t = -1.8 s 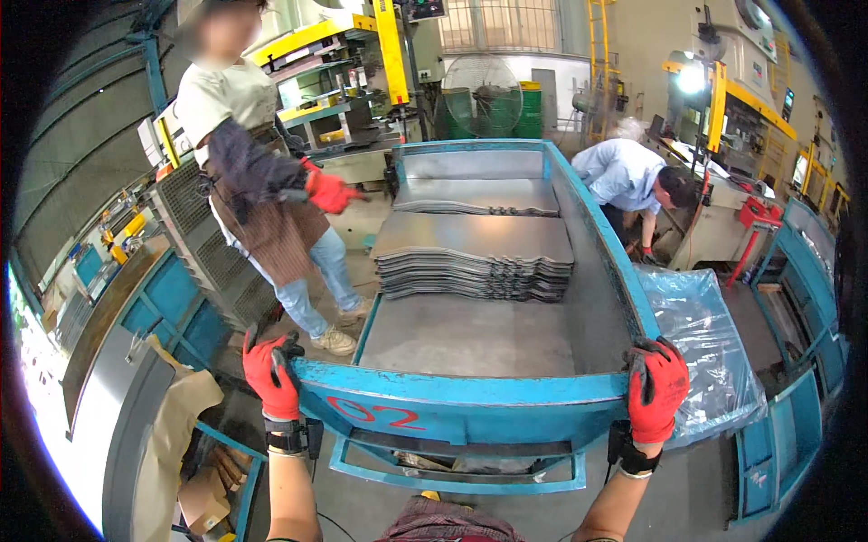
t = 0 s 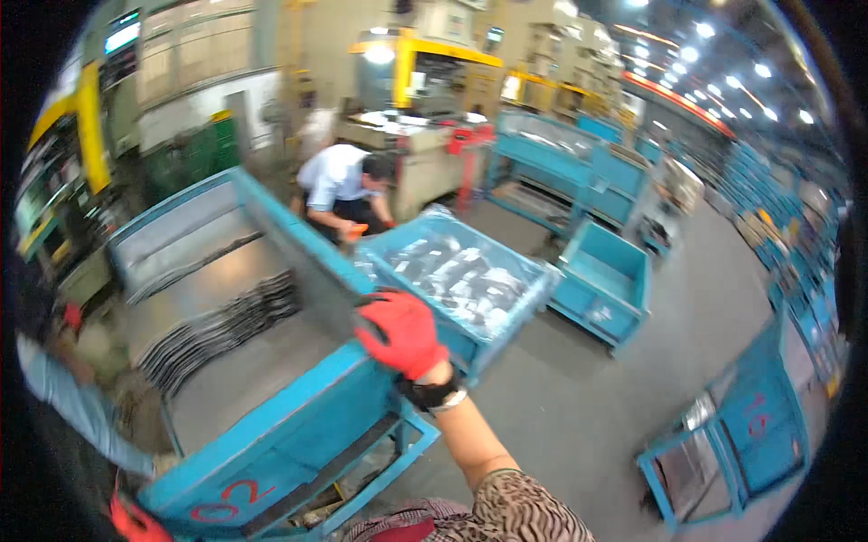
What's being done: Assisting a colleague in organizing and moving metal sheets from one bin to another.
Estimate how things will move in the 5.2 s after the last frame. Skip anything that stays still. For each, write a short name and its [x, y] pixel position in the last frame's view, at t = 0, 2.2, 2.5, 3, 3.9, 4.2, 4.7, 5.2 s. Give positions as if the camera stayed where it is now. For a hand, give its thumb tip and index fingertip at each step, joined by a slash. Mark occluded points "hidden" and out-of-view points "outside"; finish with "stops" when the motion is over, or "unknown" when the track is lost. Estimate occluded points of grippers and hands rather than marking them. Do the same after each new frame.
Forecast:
blue metal bin cart marked 02: [258, 352] [159, 414] [176, 395] [157, 401] [174, 397] [188, 394] [193, 382] [188, 384]
right hand: [358, 332]/[361, 314] [332, 329]/[341, 317] [375, 316]/[378, 303] [335, 329]/[343, 326] [365, 327]/[364, 315] [355, 335]/[355, 323] stops

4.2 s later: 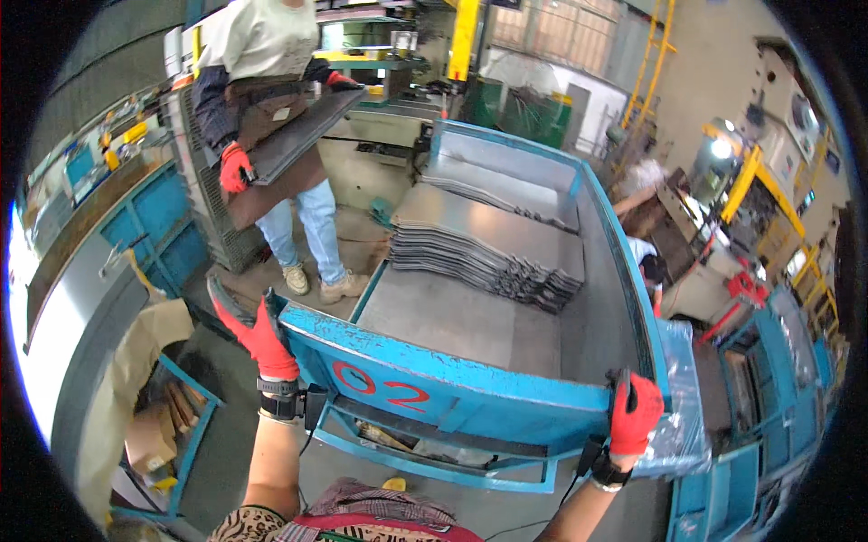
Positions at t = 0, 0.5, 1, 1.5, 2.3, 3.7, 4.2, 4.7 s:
blue metal bin cart marked 02: [481, 312] [500, 309] [493, 307] [496, 303] [497, 300] [473, 300] [483, 304] [495, 301]
left hand: [261, 294]/[214, 280] [259, 295]/[214, 276] [260, 297]/[215, 276] [259, 298]/[216, 275] [260, 294]/[225, 270] [272, 297]/[284, 280] [281, 306]/[283, 281] [271, 301]/[281, 281]

